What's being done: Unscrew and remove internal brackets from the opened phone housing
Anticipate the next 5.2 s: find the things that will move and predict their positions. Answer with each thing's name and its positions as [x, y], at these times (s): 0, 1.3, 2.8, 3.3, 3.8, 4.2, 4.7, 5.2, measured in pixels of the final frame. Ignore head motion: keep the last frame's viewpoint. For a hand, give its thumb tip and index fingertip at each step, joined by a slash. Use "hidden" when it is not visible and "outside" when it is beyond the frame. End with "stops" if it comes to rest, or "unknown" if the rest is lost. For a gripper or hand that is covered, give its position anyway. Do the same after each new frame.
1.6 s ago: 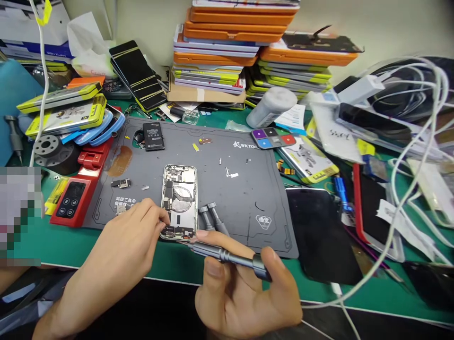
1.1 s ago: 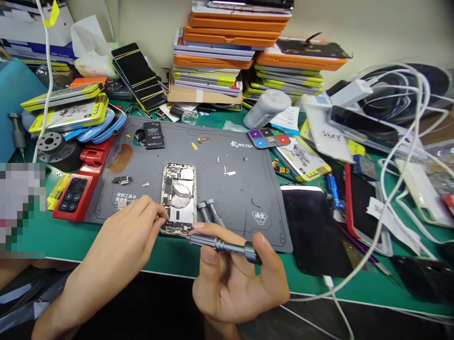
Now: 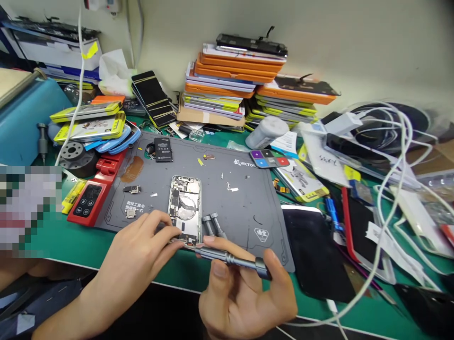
slim gray precision screwdriver: [233, 260] [247, 268] [248, 215] [251, 218] [251, 224] [247, 228] [241, 228] [240, 225]
gray precision screwdriver: [209, 227] [209, 227] [227, 209] [217, 195] stops
gray precision screwdriver: [219, 228] [219, 228] [244, 202] [229, 196] stops
small black phone component: [175, 239] hidden [128, 188] [145, 180] hidden hidden hidden hidden
left hand: [179, 238]/[179, 233] [132, 196]/[140, 191] [126, 191]/[128, 179] [147, 178]/[146, 179] [150, 176]/[148, 183] [156, 181]/[151, 174] [153, 181]/[149, 174] [146, 168]/[142, 166]
right hand: [214, 257]/[266, 253] [237, 264]/[310, 267] [233, 215]/[261, 195] [234, 221]/[264, 197] [233, 224]/[262, 199] [229, 227]/[256, 199] [223, 228]/[251, 200] [224, 227]/[252, 199]

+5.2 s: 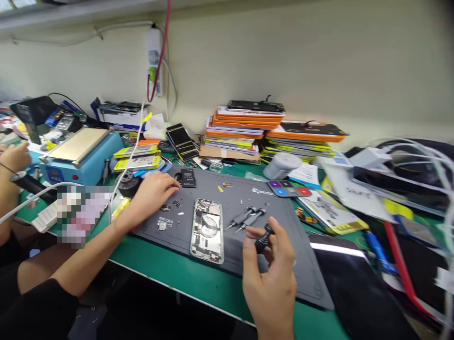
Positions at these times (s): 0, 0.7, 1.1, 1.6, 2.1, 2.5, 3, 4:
slim gray precision screwdriver: [262, 240] [264, 239] [263, 239] [262, 239] [262, 238] [264, 236] [261, 235] [212, 258]
small black phone component: hidden hidden hidden hidden [174, 199] [205, 245] [206, 246] [200, 243]
left hand: [180, 189]/[176, 188] [181, 202]/[180, 203] [178, 196]/[177, 198] [180, 191]/[180, 195] [188, 205]/[184, 204] [210, 247]/[205, 244] [199, 250]/[206, 242] [186, 255]/[200, 248]
right hand: [248, 240]/[271, 218] [248, 240]/[269, 217] [248, 240]/[270, 218] [247, 241]/[269, 219] [249, 241]/[268, 217] [249, 241]/[270, 217] [249, 247]/[267, 224] [219, 250]/[203, 242]

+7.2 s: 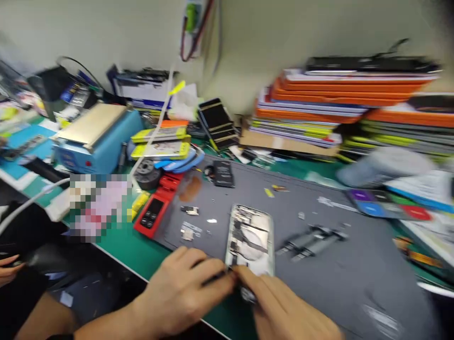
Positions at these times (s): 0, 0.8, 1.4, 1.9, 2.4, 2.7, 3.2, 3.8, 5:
slim gray precision screwdriver: [246, 291] [418, 329] [259, 214] [267, 213] [281, 279] [282, 279] [284, 278] [301, 286] [280, 274]
left hand: [227, 283]/[235, 275] [212, 274]/[236, 270] [225, 273]/[238, 264] [224, 274]/[237, 264] [225, 280]/[235, 279] [226, 280]/[237, 283] [227, 281]/[237, 282] [224, 274]/[241, 265] [219, 273]/[239, 267]
right hand: [267, 289]/[240, 269] [368, 316]/outside [258, 218]/[262, 201] [260, 218]/[280, 201] [293, 282]/[311, 257] [292, 284]/[314, 259] [287, 283]/[310, 259] [282, 283]/[340, 290] [294, 287]/[308, 274]

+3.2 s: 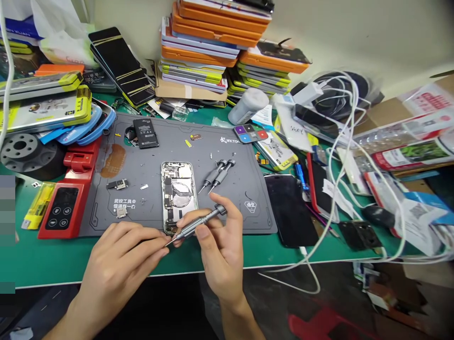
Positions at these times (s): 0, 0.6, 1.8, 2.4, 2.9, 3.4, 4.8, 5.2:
slim gray precision screwdriver: [198, 223] [207, 225] [192, 225] [196, 187] [153, 163] [181, 197] [178, 226] [200, 217]
left hand: [161, 248]/[169, 244] [159, 242]/[170, 226] [156, 244]/[170, 229] [158, 244]/[167, 231] [157, 244]/[164, 231] [147, 249]/[155, 244] [144, 254]/[149, 238] [154, 241]/[163, 229]
right hand: [201, 224]/[211, 198] [198, 227]/[227, 217] [204, 227]/[207, 217] [179, 197]/[197, 175] [155, 170]/[149, 158] [184, 198]/[194, 164] [178, 228]/[194, 195] [190, 222]/[227, 206]

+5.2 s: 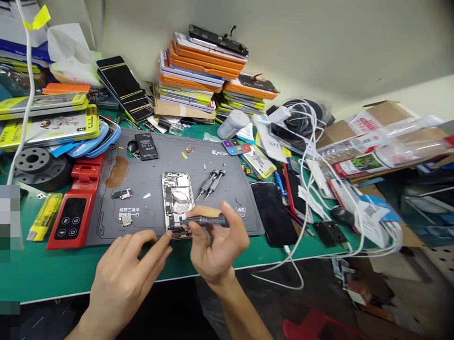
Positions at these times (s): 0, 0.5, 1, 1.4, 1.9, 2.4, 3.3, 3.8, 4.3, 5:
slim gray precision screwdriver: [206, 220] [189, 220] [185, 222] [179, 222] [179, 222] [178, 221] [225, 177] hidden hidden hidden
gray precision screwdriver: [206, 184] [206, 184] [206, 184] [206, 184] [206, 184] [206, 184] [206, 184] [207, 179] [220, 176] [205, 181]
right hand: [195, 226]/[229, 209] [184, 227]/[202, 208] [184, 232]/[194, 215] [190, 230]/[189, 214] [193, 226]/[190, 211] [192, 230]/[183, 215] [231, 179]/[227, 168] [196, 171]/[212, 179] [211, 181]/[211, 176] [191, 185]/[189, 166]

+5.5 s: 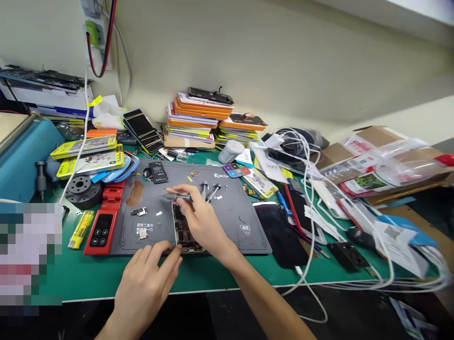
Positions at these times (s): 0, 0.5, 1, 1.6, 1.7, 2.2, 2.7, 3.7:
gray precision screwdriver: [176, 196] [213, 204] [209, 229] [208, 229] [208, 229] [207, 229] [208, 230] [200, 239]
right hand: [181, 199]/[174, 190] [217, 201]/[218, 184] [204, 233]/[216, 208] [204, 234]/[218, 209] [204, 235]/[217, 209] [205, 235]/[217, 209] [208, 233]/[219, 208] [201, 259]/[211, 239]

